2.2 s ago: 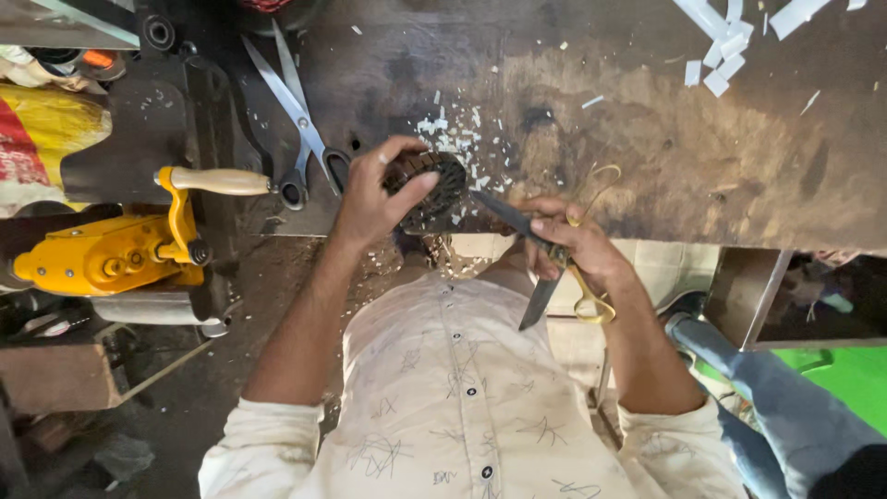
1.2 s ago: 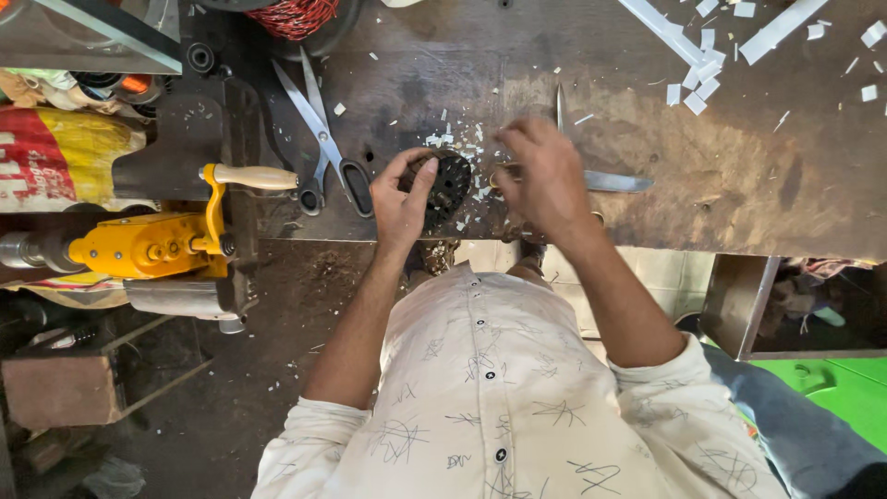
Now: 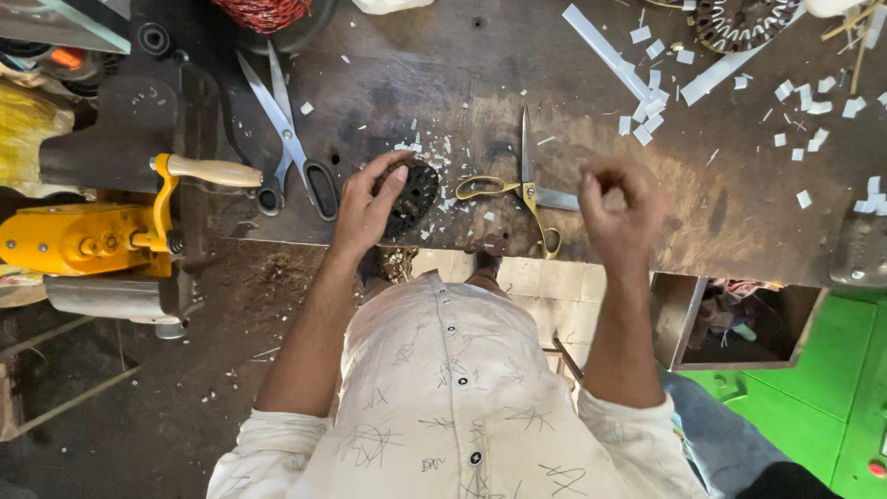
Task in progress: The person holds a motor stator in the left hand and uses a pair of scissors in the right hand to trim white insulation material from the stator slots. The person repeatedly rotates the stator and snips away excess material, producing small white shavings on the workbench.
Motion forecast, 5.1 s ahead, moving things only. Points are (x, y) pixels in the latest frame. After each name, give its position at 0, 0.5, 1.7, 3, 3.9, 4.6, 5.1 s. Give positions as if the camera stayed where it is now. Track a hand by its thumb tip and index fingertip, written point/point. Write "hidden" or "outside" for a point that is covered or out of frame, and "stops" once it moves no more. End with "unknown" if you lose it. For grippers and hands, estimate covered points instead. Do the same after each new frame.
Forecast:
gold-handled scissors: (528, 193) (528, 193) (460, 219) (465, 214) (508, 222) (506, 228) (496, 223)
left hand: (404, 174)/(409, 157) (409, 192)/(402, 170) (415, 187)/(405, 159) (419, 199)/(421, 175) (416, 194)/(418, 167) (417, 197)/(423, 163) (418, 196)/(417, 154)
right hand: (591, 184)/(588, 182) (555, 248)/(568, 226) (460, 237)/(461, 238) (477, 223)/(464, 204) (489, 223)/(470, 198) (495, 199)/(468, 188) (477, 226)/(467, 210)

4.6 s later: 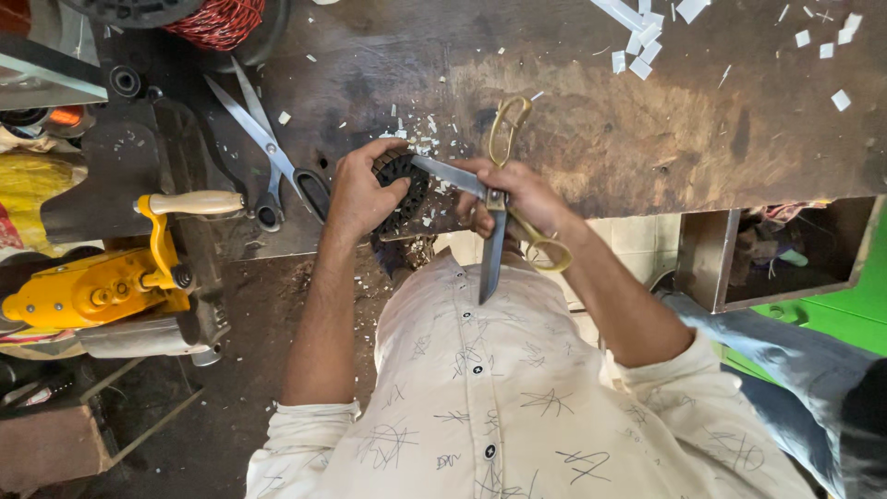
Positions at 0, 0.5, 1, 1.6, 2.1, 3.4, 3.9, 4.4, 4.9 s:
right hand: (482, 172)/(454, 165) (469, 204)/(457, 188) (472, 174)/(449, 165) (473, 200)/(454, 180) (456, 173)/(436, 172) (450, 219)/(422, 177) (469, 200)/(440, 177) (476, 215)/(440, 188) (466, 200)/(443, 176)

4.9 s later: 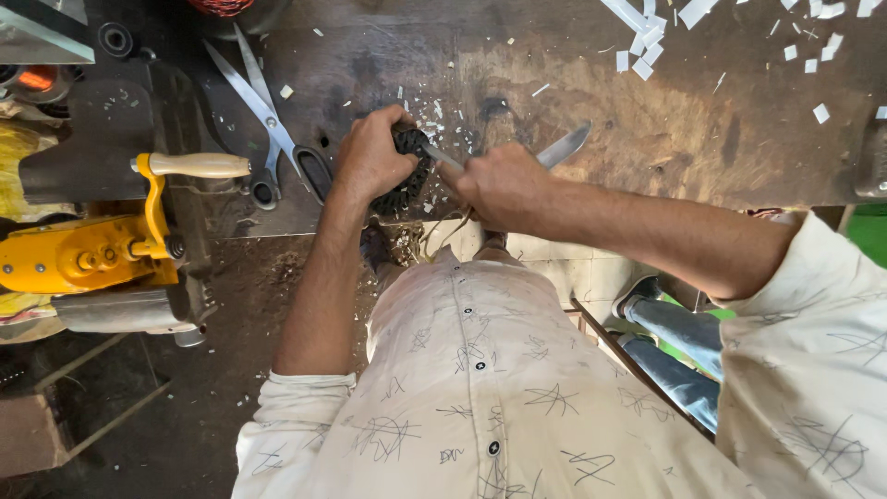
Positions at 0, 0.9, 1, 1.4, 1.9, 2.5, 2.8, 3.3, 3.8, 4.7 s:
gold-handled scissors: (488, 186) (501, 192) (497, 197) (509, 179) (475, 190) (509, 174) (488, 173) (522, 164) (494, 201) (489, 194)
left hand: (414, 163)/(412, 131) (409, 164)/(407, 133) (410, 165)/(406, 134) (417, 147)/(407, 136) (413, 134)/(409, 135) (413, 139)/(407, 129) (410, 140)/(405, 132) (380, 152)/(375, 132) (411, 170)/(407, 133) (414, 174)/(414, 139)
right hand: (471, 193)/(448, 167) (476, 165)/(450, 164) (483, 168)/(449, 167) (492, 176)/(469, 156) (475, 190)/(441, 164) (486, 182)/(465, 165) (469, 182)/(446, 163) (498, 174)/(475, 159) (483, 210)/(448, 171) (472, 208)/(438, 166)

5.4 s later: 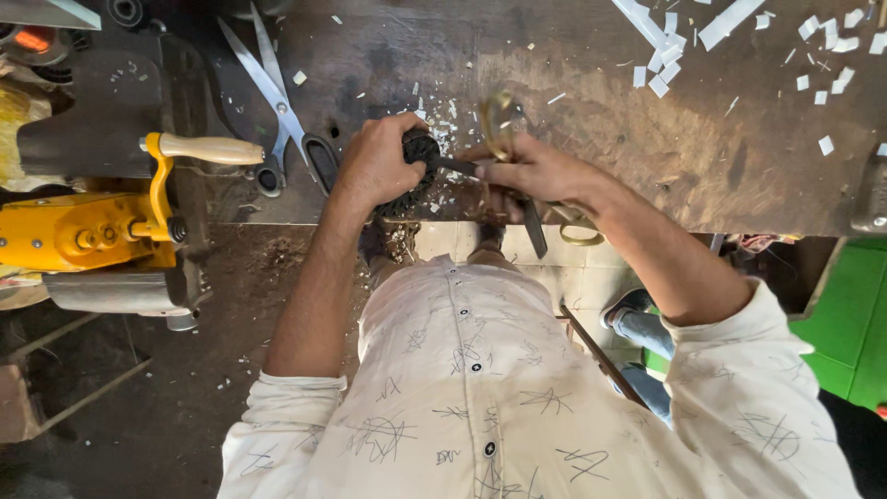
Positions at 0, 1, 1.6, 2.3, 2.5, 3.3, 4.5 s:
small dark slotted motor stator: (409, 171) (414, 177) (409, 175) (408, 169) (400, 168) (288, 449) hidden
gold-handled scissors: (513, 180) (501, 224) (512, 188) (527, 164) (536, 143) (593, 156) (593, 156)
black motor stator with protruding shaft: hidden hidden hidden hidden hidden (38, 60) (455, 180)
left hand: (420, 169)/(423, 133) (420, 163)/(420, 126) (416, 164)/(419, 129) (420, 149)/(416, 129) (404, 143)/(398, 125) (316, 434)/(275, 401) (377, 343)/(366, 330)
right hand: (480, 178)/(464, 167) (472, 222)/(452, 175) (488, 182)/(468, 167) (496, 175)/(484, 134) (527, 164)/(528, 102) (121, 162)/outside (592, 211)/(429, 118)

